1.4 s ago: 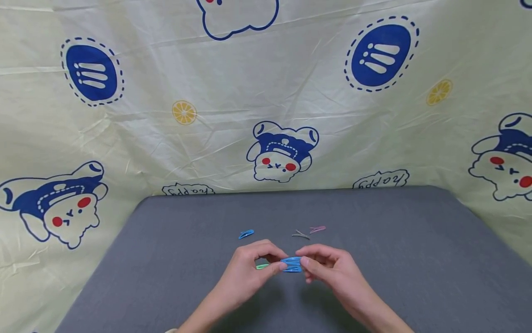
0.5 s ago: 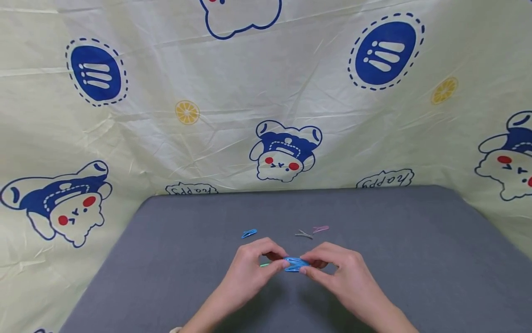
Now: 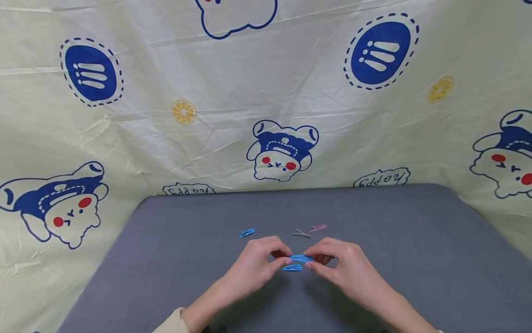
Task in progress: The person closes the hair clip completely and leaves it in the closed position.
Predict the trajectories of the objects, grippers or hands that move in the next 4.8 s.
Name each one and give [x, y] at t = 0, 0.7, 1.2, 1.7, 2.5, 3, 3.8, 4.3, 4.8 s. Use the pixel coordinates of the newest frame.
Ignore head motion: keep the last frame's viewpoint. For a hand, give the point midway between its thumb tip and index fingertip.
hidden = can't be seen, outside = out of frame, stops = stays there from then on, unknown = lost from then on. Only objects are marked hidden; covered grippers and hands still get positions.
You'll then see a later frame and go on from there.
blue snap hair clip: [301, 259] [312, 259] [315, 260] [318, 262] stops
left hand: [302, 260] [313, 261] [317, 261] [320, 264] [319, 263] [309, 242] [296, 233] stops
right hand: [314, 260] [324, 259] [328, 260] [330, 260] [331, 260] [327, 243] [314, 236] stops

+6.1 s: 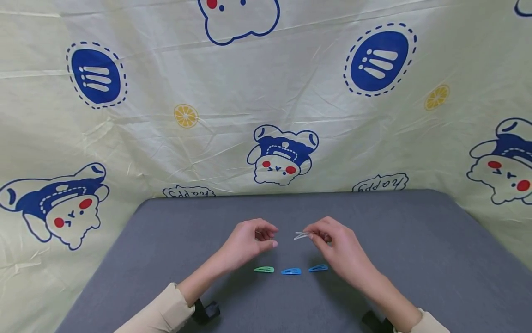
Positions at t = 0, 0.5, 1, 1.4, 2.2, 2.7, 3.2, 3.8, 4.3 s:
white snap hair clip: [303, 235] [303, 250] [301, 261] [297, 265] [292, 268] [292, 277] [290, 272] [288, 274] [281, 280]
left hand: [287, 238] [290, 252] [293, 262] [299, 268] [298, 270] [297, 276] [297, 272] [292, 274] [282, 280]
right hand: [315, 235] [317, 250] [316, 260] [311, 267] [307, 267] [307, 274] [306, 268] [300, 277] [293, 283]

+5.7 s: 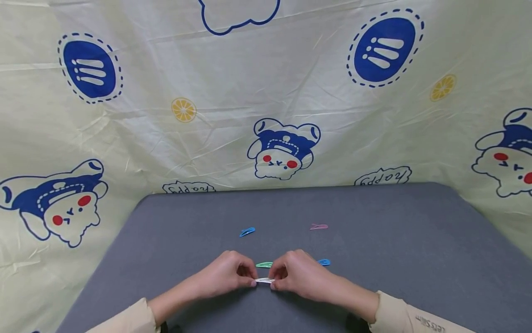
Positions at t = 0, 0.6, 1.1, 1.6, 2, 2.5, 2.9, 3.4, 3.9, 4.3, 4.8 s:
left hand: [266, 281] [268, 280] [268, 281] [260, 271] [250, 252] [244, 233] stops
right hand: [279, 282] [281, 281] [280, 281] [278, 273] [276, 248] [269, 233] [264, 228] [260, 227] [260, 230] [263, 231] [271, 229]

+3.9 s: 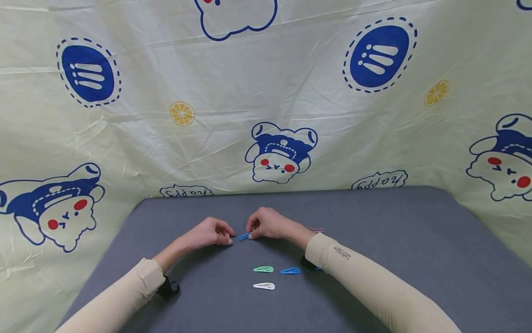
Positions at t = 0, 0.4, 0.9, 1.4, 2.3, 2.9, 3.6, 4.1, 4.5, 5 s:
blue snap hair clip: [244, 237] [246, 237] [254, 233] [263, 228] [279, 226] [285, 230] [295, 246] [293, 253] [287, 262] [286, 266]
left hand: [243, 237] [242, 238] [244, 237] [247, 231] [264, 227] [274, 232] [282, 251] [288, 256] [293, 264] [292, 269]
right hand: [258, 234] [261, 235] [269, 232] [276, 228] [291, 227] [298, 230] [309, 244] [307, 252] [302, 260] [299, 263]

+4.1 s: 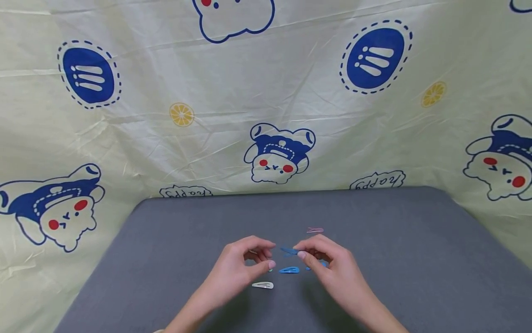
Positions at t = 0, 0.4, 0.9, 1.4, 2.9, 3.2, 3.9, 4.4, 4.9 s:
blue snap hair clip: [290, 252] [285, 261] [283, 265] [284, 270] [285, 271] [285, 267] [288, 272] [290, 274] [292, 276]
left hand: [286, 255] [290, 263] [290, 267] [290, 272] [289, 269] [288, 270] [289, 273] [291, 275] [293, 278]
right hand: [304, 250] [299, 259] [297, 262] [298, 266] [297, 263] [297, 264] [300, 273] [303, 275] [306, 277]

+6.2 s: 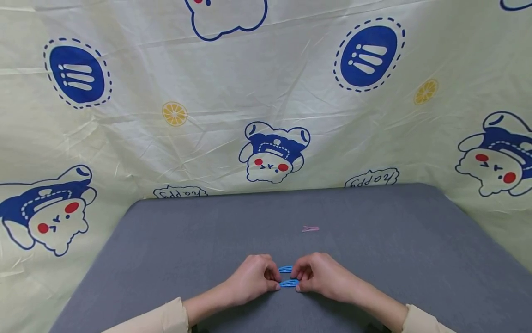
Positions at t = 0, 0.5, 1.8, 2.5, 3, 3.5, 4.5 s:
left hand: [290, 282] [288, 266] [299, 227] [305, 229] [305, 229] [302, 226] [293, 226]
right hand: [302, 282] [307, 265] [326, 227] [322, 228] [322, 228] [322, 225] [315, 227]

